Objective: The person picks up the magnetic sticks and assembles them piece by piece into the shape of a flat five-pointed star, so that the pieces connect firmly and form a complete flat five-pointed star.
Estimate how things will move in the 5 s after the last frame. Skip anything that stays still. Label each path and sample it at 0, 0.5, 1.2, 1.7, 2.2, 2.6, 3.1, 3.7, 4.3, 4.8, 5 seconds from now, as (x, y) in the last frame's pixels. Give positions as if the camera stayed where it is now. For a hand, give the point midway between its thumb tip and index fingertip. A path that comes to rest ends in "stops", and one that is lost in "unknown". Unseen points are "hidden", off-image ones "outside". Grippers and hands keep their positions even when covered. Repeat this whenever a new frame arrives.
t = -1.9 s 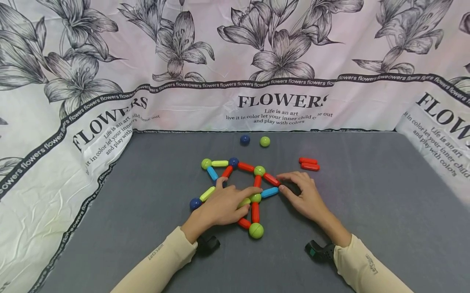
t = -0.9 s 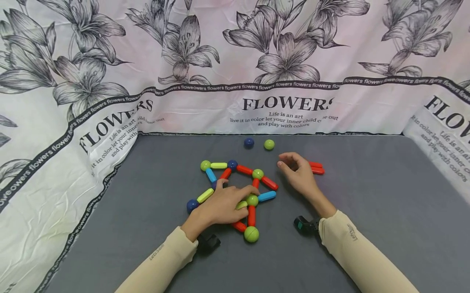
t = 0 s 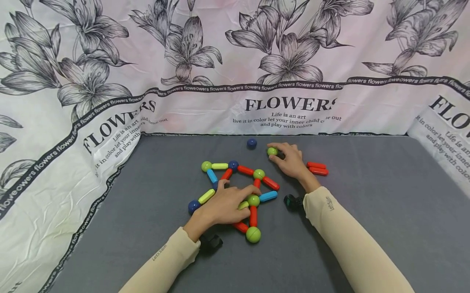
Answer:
magnetic stick-and-ball star assembly: (234, 195) (234, 194) (234, 193) (233, 194) (233, 194) (232, 194) (230, 197) (230, 197) (233, 198) (246, 199) (248, 196)
green magnetic ball: (272, 151) (273, 161) (284, 179) (286, 186) (283, 191) (281, 190) (278, 195) (278, 195) (280, 199) (259, 235) (259, 235)
left hand: (257, 201) (257, 201) (258, 198) (263, 199) (263, 200) (263, 198) (263, 203) (263, 202) (266, 204) (273, 218) (271, 214)
right hand: (272, 151) (273, 161) (283, 179) (284, 186) (281, 191) (279, 192) (275, 195) (275, 195) (278, 193) stops

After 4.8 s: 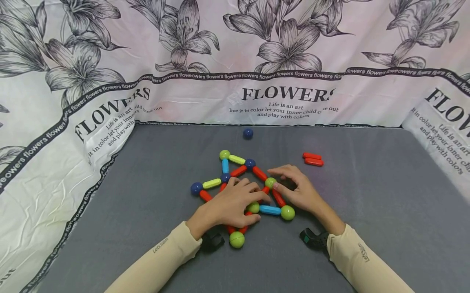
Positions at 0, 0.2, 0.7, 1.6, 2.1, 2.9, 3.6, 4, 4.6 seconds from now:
magnetic stick-and-ball star assembly: (242, 190) (244, 187) (246, 181) (239, 181) (238, 181) (237, 183) (239, 187) stops
red magnetic stick: (314, 162) (314, 162) (314, 162) (313, 162) (310, 166) (302, 167) (292, 173) (285, 173) (281, 176)
left hand: (269, 208) (267, 205) (260, 193) (257, 191) (257, 191) (256, 194) (259, 199) stops
right hand: (275, 178) (274, 182) (277, 182) (312, 158) (306, 163) (302, 163) (296, 172) (287, 174) (282, 177)

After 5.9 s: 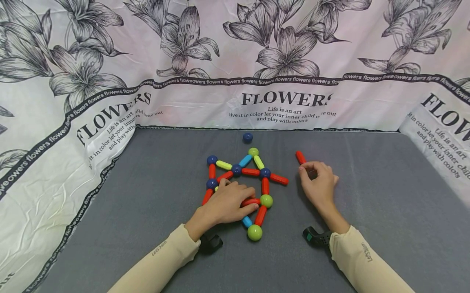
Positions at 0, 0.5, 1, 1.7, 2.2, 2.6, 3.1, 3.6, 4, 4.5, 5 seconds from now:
red magnetic stick: (300, 158) (300, 158) (300, 158) (301, 159) (300, 160) (298, 166) (292, 171) (275, 185) (273, 189) stops
right hand: (303, 167) (307, 167) (302, 164) (304, 159) (302, 159) (298, 165) (292, 174) (277, 187) (274, 190) (275, 191) (282, 178)

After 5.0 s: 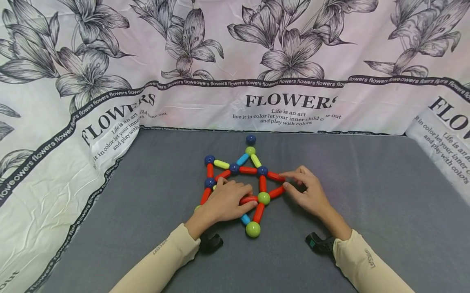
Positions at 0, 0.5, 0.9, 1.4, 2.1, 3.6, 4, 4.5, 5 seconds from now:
magnetic stick-and-ball star assembly: (236, 188) (231, 188) (225, 186) (216, 185) (221, 185) (231, 188) stops
dark blue magnetic ball: (251, 140) (251, 140) (251, 140) (251, 140) (280, 156) (286, 178) (285, 179) (285, 181) (285, 183)
left hand: (257, 201) (251, 201) (240, 201) (232, 200) (241, 200) (254, 201) stops
right hand: (285, 181) (288, 174) (278, 158) (257, 140) (274, 156) (284, 179) (283, 180) stops

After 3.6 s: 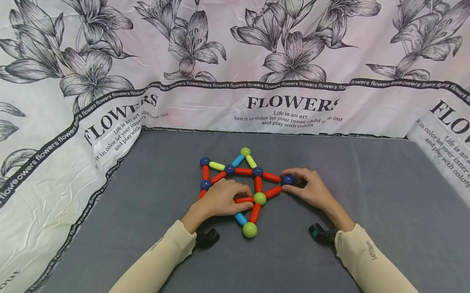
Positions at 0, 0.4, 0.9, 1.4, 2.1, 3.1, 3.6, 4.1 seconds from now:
magnetic stick-and-ball star assembly: (233, 189) (233, 189) (233, 189) (233, 189) (234, 189) (244, 177) (258, 176) (256, 182)
green magnetic ball: (250, 230) (250, 230) (250, 230) (250, 230) (250, 230) (276, 204) (296, 164) hidden
dark blue magnetic ball: (288, 180) (287, 181) (286, 183) (287, 184) (286, 184) (258, 147) stops
left hand: (256, 203) (256, 203) (256, 203) (256, 203) (257, 201) (233, 168) (239, 180) (247, 184)
right hand: (286, 180) (284, 181) (282, 183) (282, 184) (283, 184) (272, 187) (289, 172) (277, 186)

